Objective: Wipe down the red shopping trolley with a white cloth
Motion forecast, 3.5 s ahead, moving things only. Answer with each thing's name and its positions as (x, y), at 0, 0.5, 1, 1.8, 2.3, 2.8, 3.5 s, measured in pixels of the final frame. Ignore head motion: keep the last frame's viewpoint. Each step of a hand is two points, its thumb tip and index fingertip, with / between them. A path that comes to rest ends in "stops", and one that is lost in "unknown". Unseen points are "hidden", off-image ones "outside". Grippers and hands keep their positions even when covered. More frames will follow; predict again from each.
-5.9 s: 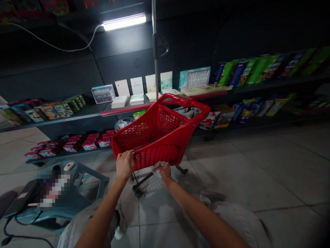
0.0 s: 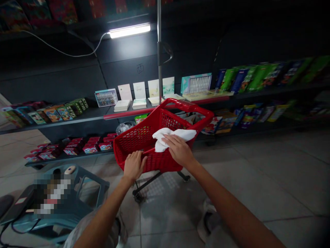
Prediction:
red shopping trolley: (157, 141) (157, 142) (157, 143) (149, 147) (142, 148) (143, 146) (147, 145)
white cloth: (171, 137) (203, 140) (196, 140) (182, 139) (161, 146) (176, 111) (172, 148)
left hand: (146, 156)/(144, 154) (145, 156)/(144, 156) (142, 158)/(140, 157) (130, 152)/(132, 149) (147, 159)/(146, 155) (140, 158)/(140, 156) (133, 160)/(133, 150)
right hand: (172, 146)/(163, 139) (197, 148)/(200, 138) unknown

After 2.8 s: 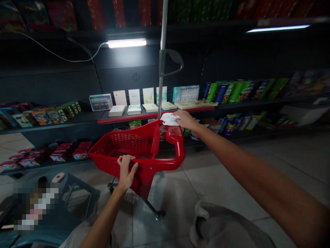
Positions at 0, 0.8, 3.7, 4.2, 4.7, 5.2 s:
red shopping trolley: (138, 152) (144, 151) hidden hidden (139, 149) (144, 145)
white cloth: (170, 119) (167, 153) hidden hidden (159, 153) (168, 129)
left hand: (136, 164)/(135, 162) (129, 165)/(129, 156) (13, 230)/(13, 224) unknown
right hand: (176, 119)/(171, 117) (165, 166)/(165, 156) unknown

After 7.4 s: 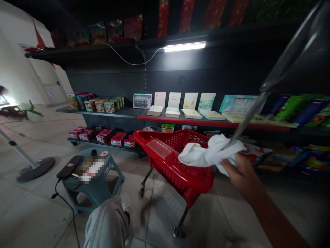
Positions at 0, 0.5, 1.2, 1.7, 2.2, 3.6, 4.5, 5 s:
red shopping trolley: hidden (184, 154) (192, 150) (185, 151) (181, 149) (183, 148) stops
white cloth: hidden (178, 149) (185, 148) (212, 153) (198, 151) (173, 155) (189, 157) hidden

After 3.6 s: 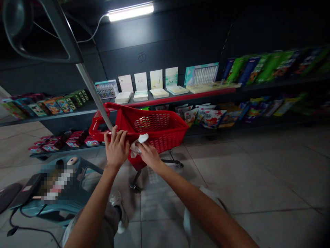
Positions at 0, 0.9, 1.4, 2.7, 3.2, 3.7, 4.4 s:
white cloth: (139, 143) (156, 140) hidden hidden (159, 157) (164, 145) (171, 137)
left hand: (127, 141)/(128, 132) (125, 140)/(128, 131) (130, 139)/(130, 131) (136, 139)/(132, 129) (135, 140)/(133, 130) (137, 140)/(132, 131) (120, 139)/(118, 134)
right hand: (142, 149)/(136, 144) (154, 143)/(155, 138) unknown

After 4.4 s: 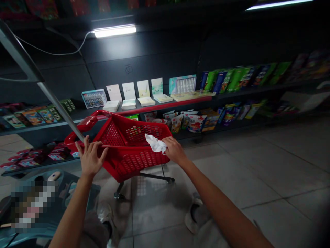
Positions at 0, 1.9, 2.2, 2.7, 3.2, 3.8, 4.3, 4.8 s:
red shopping trolley: (126, 145) (122, 144) (122, 145) (122, 145) (120, 145) (126, 150) (133, 153) (133, 157)
white cloth: (156, 144) (167, 160) (171, 156) (171, 158) (172, 148) (163, 145) (159, 147) (151, 157)
left hand: (106, 150)/(104, 145) (142, 159)/(138, 158) (143, 159)/(139, 158) (142, 159)/(138, 158) (143, 161)/(138, 160) (134, 163)/(131, 169) (124, 167)/(121, 173) (111, 163)/(107, 146)
right hand: (167, 146)/(160, 144) (162, 158)/(163, 157) (164, 159)/(166, 152) (165, 158)/(167, 153) (167, 155)/(169, 148) (169, 149)/(163, 144) (165, 149)/(159, 143) (156, 159)/(150, 156)

